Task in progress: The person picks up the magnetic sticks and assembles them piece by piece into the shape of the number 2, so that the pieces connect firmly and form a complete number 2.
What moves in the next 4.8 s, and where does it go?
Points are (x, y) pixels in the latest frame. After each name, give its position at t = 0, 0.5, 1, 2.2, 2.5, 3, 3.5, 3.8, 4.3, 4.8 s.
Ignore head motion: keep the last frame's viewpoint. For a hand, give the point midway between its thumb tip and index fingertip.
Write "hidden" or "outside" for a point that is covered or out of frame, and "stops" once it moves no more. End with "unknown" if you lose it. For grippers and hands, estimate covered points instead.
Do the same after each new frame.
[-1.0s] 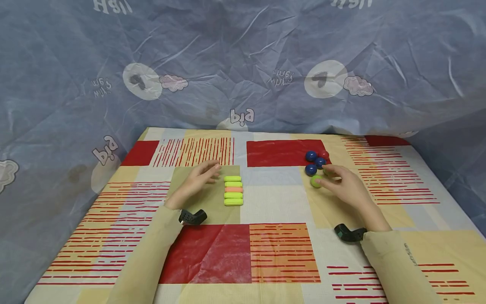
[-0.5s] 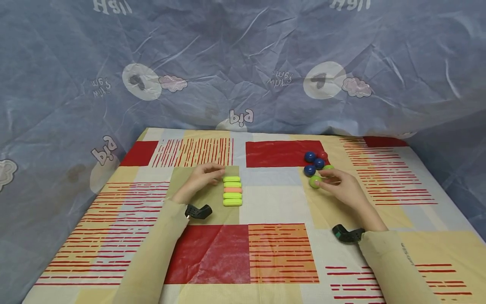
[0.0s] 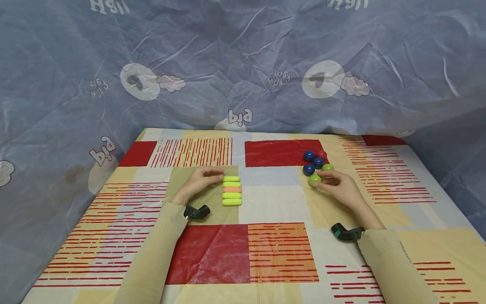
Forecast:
yellow magnetic stick: (232, 178) (232, 178) (232, 178) (232, 172) (239, 172) (262, 175) (280, 177) (289, 177) (293, 182) (295, 183)
left hand: (229, 174) (230, 176) (231, 177) (232, 172) (239, 172) (262, 175) (280, 176) (290, 177) (294, 181) (295, 182)

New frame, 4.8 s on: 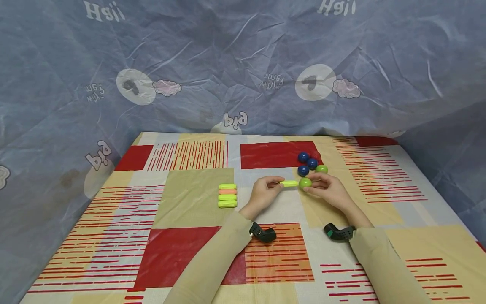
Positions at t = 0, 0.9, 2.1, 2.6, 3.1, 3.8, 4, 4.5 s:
left hand: (289, 183) (291, 184) (291, 185) (291, 170) (302, 163) (311, 167) (312, 167) (312, 170)

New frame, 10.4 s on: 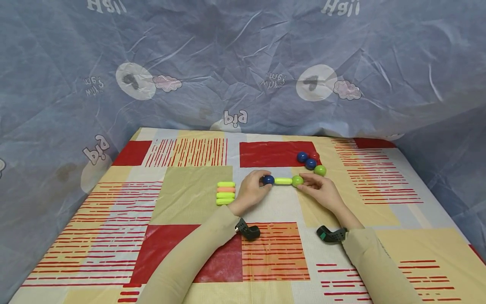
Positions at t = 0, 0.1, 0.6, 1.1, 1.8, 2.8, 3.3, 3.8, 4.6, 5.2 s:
yellow magnetic stick: (226, 184) (226, 184) (226, 184) (226, 184) (226, 184) (226, 184) (227, 184) (226, 182) (225, 174) (255, 176)
left hand: (276, 179) (276, 179) (276, 179) (273, 176) (237, 168) (228, 181) (228, 182) (227, 181) (232, 175) (261, 180)

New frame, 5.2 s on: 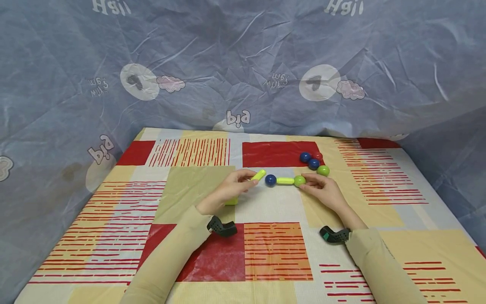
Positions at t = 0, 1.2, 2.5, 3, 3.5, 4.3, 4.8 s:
yellow magnetic stick: (258, 176) (294, 192) (301, 193) stops
left hand: (264, 180) (300, 195) (307, 194) stops

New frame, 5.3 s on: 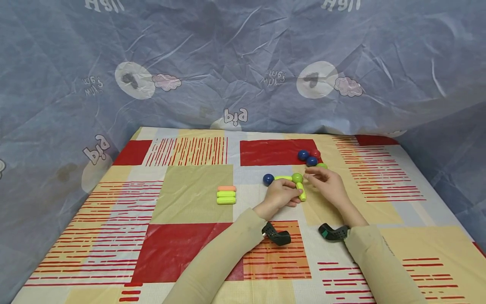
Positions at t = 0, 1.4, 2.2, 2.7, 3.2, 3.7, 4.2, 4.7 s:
green magnetic ball: (322, 166) (321, 170) (317, 173) (316, 183) (311, 192) (310, 198) (309, 201) (306, 205)
right hand: (312, 172) (329, 169) (323, 173) (322, 182) (317, 191) (316, 198) (315, 203) (312, 206)

